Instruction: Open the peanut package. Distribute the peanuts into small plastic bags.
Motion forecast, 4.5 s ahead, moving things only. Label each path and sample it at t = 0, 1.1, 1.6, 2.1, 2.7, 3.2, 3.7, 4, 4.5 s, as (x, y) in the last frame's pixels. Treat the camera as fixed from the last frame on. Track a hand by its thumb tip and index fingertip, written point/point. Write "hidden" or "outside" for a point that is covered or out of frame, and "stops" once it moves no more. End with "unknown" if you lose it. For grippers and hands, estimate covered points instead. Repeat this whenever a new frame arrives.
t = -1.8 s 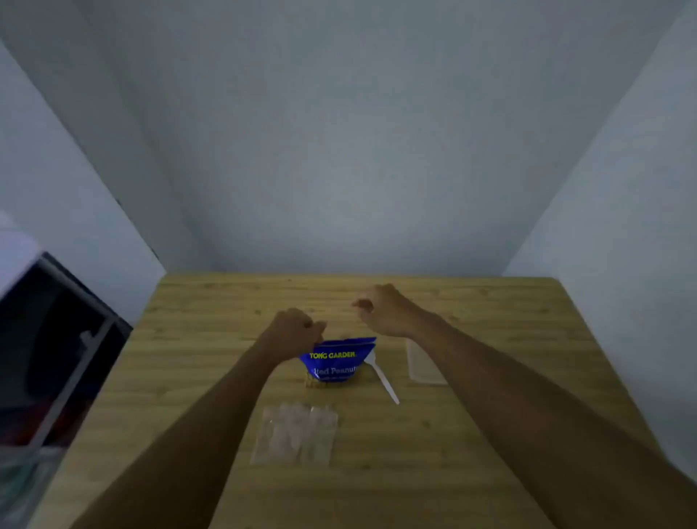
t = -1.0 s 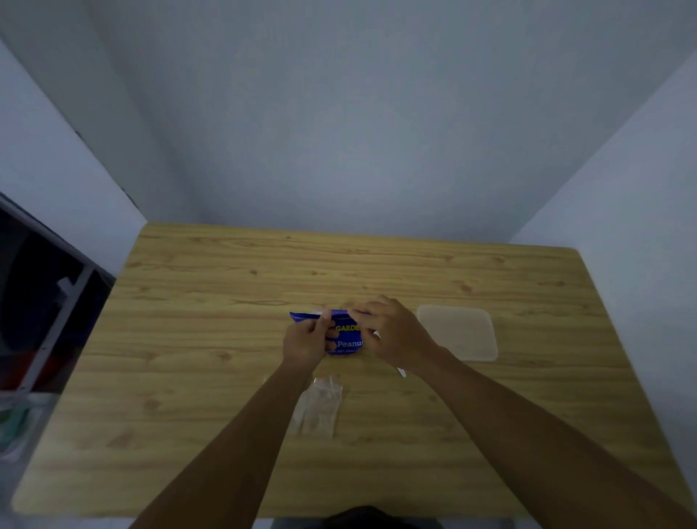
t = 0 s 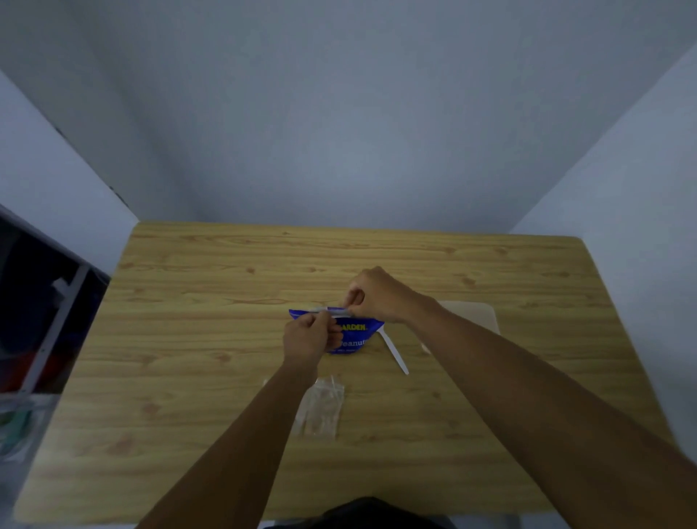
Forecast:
white plastic spoon: (392, 348) (392, 348) (384, 343) (390, 274) (366, 308) stops
small clear plastic bag: (329, 408) (329, 408) (329, 408) (329, 408) (329, 408) (328, 412) (347, 413) (387, 389) (403, 379)
left hand: (325, 317)/(335, 324) (326, 314)/(308, 326) (314, 313)/(308, 304) (313, 313)/(309, 305) (304, 369)/(302, 363) (301, 422)/(302, 387) (319, 405)/(325, 386) (380, 368)/(379, 393) (393, 371)/(399, 379)
right hand: (352, 307)/(348, 307) (398, 293)/(394, 300) (390, 359)/(390, 359) (403, 265)/(404, 277) (383, 332)/(397, 322) (336, 395)/(334, 384) (369, 406)/(368, 403) (399, 378)/(401, 377) (410, 376)/(414, 377)

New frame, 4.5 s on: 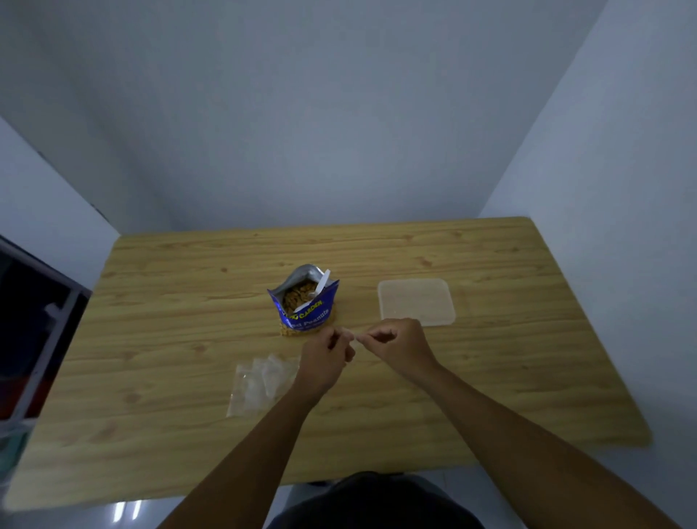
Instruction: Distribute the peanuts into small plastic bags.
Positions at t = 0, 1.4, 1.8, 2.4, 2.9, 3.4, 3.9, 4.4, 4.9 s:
white plastic spoon: (321, 284) (321, 284) (318, 287) (317, 288) (323, 285) (334, 270) (302, 254) (318, 270) (312, 286)
small clear plastic bag: (353, 340) (325, 317) (272, 301) (259, 310) (253, 301) (270, 289) (281, 273) (250, 278) (257, 292)
left hand: (346, 336)/(351, 343) (341, 318)/(333, 304) (289, 306)/(279, 289) (277, 322)/(270, 296) (272, 311)/(262, 288) (285, 296)/(277, 274) (300, 273)/(296, 259) (269, 279)/(260, 265) (273, 297)/(268, 283)
right hand: (359, 337)/(364, 339) (331, 304)/(344, 309) (312, 272)/(316, 273) (320, 267)/(321, 287) (336, 265)/(333, 277) (356, 255)/(354, 263) (302, 235)/(303, 242) (323, 252)/(324, 262) (312, 266)/(322, 284)

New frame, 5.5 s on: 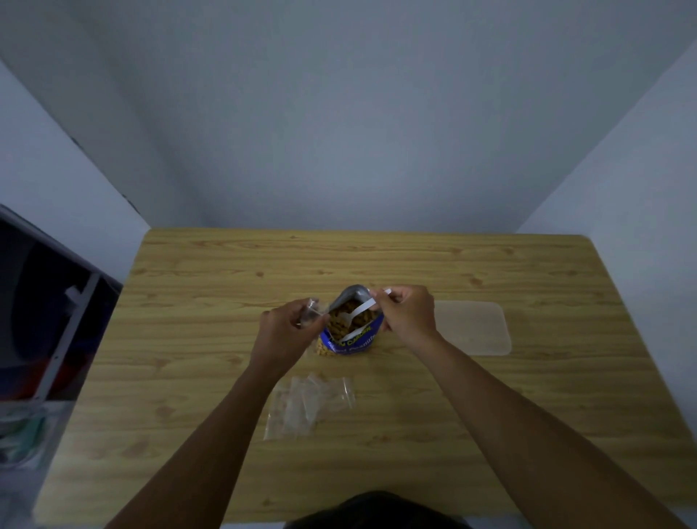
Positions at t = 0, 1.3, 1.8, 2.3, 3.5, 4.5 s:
white plastic spoon: (364, 308) (390, 280) (369, 279) (379, 312) stops
small clear plastic bag: (311, 313) (332, 303) (345, 299) (329, 317) (413, 420) (409, 424)
left hand: (325, 317)/(320, 303) (339, 312)/(333, 289) (361, 298)/(354, 278) (341, 309)/(340, 310) (388, 409)/(392, 414) (311, 409)/(311, 385)
right hand: (374, 288)/(374, 305) (417, 263)/(415, 271) (377, 264)/(374, 265) (393, 290)/(401, 317) (416, 403)/(417, 407) (357, 390)/(366, 396)

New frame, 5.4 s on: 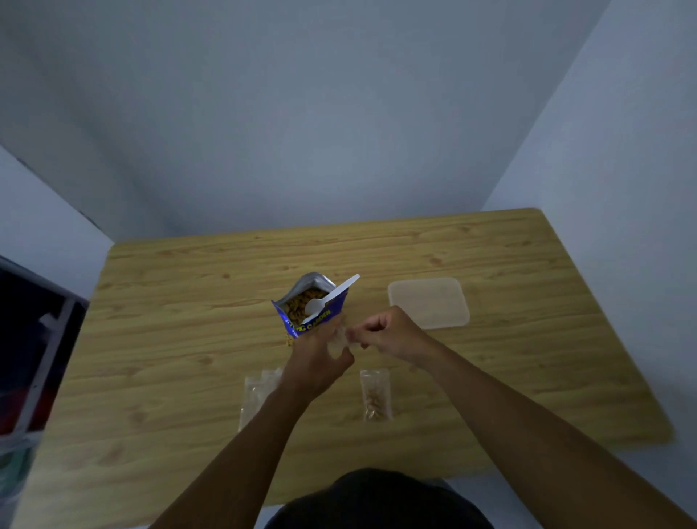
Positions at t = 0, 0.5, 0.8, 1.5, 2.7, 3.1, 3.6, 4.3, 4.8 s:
white plastic spoon: (333, 293) (333, 293) (333, 293) (333, 293) (318, 298) (321, 302) (325, 298) (340, 275) (315, 267)
small clear plastic bag: (341, 339) (351, 332) (353, 328) (333, 311) (274, 317) (274, 321) (272, 323) (281, 306) (298, 290)
left hand: (348, 353)/(343, 317) (352, 323)/(340, 347) (349, 330)/(345, 348) (346, 313)/(331, 298) (289, 323)/(278, 299) (291, 327)/(276, 301) (289, 330)/(273, 301) (296, 315)/(282, 292) (312, 291)/(308, 274)
right hand: (350, 333)/(350, 338) (348, 328)/(358, 316) (361, 324)/(364, 324) (347, 307)/(352, 306) (325, 287)/(327, 293) (328, 290)/(328, 298) (338, 285)/(334, 289) (361, 264)/(360, 270) (321, 256)/(317, 257)

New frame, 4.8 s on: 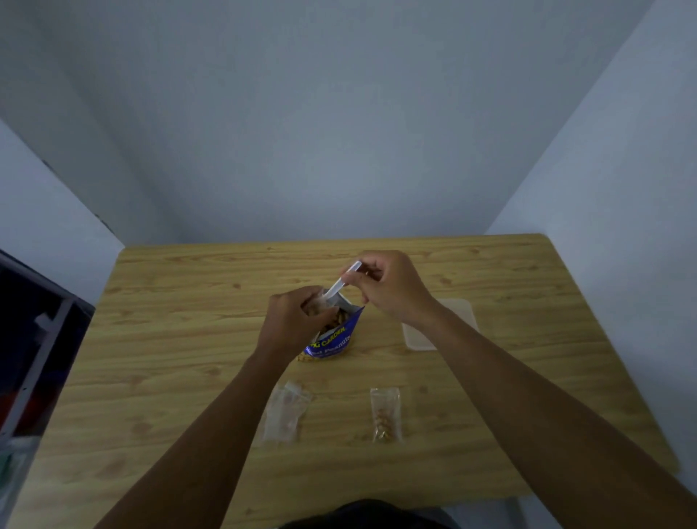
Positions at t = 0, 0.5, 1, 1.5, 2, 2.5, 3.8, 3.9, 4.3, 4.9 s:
white plastic spoon: (340, 284) (349, 278) (341, 310) (340, 313) (337, 315) (359, 301) (351, 311) stops
small clear plastic bag: (319, 305) (286, 309) (291, 323) (291, 326) (289, 326) (290, 318) (317, 325) (334, 331) (379, 355) (420, 410)
left hand: (333, 307)/(330, 290) (304, 312)/(292, 292) (304, 326)/(295, 306) (303, 328)/(295, 309) (301, 328)/(293, 310) (303, 322)/(294, 302) (330, 320)/(333, 323) (330, 320)/(345, 344) (372, 343)/(376, 352) (391, 388)/(397, 384)
right hand: (346, 273)/(343, 274) (358, 265)/(353, 265) (346, 294)/(355, 309) (350, 301)/(349, 314) (347, 302)/(346, 314) (379, 291)/(376, 297) (367, 304)/(380, 286) (381, 307)/(388, 297) (388, 353)/(390, 351) (420, 388)/(422, 396)

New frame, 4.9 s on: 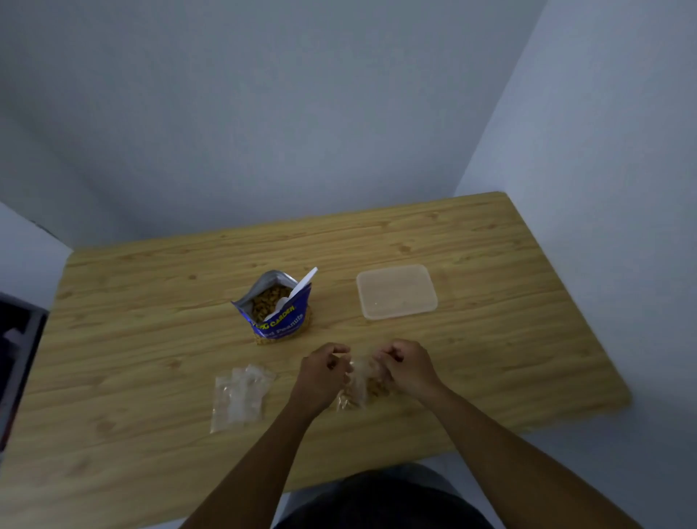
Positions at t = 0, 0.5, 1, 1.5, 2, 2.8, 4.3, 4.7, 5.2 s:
white plastic spoon: (297, 289) (297, 289) (297, 289) (297, 289) (297, 289) (297, 289) (286, 289) (281, 296) (282, 293)
small clear plastic bag: hidden hidden (256, 386) (277, 375) (308, 345) (327, 343) (232, 319) (237, 322) (237, 326)
left hand: (345, 358)/(350, 354) (267, 383)/(260, 374) (253, 399)/(242, 387) (265, 358)/(258, 385) (308, 335)/(314, 356) (318, 342)/(318, 356) (248, 327)/(240, 307) (249, 334)/(244, 309) (251, 336)/(246, 313)
right hand: (376, 355)/(378, 363) (366, 360)/(363, 349) (267, 384)/(266, 375) (284, 369)/(284, 363) (313, 356)/(319, 336) (336, 338)/(338, 342) (287, 273)/(293, 286) (283, 292)/(275, 292) (286, 280)/(288, 294)

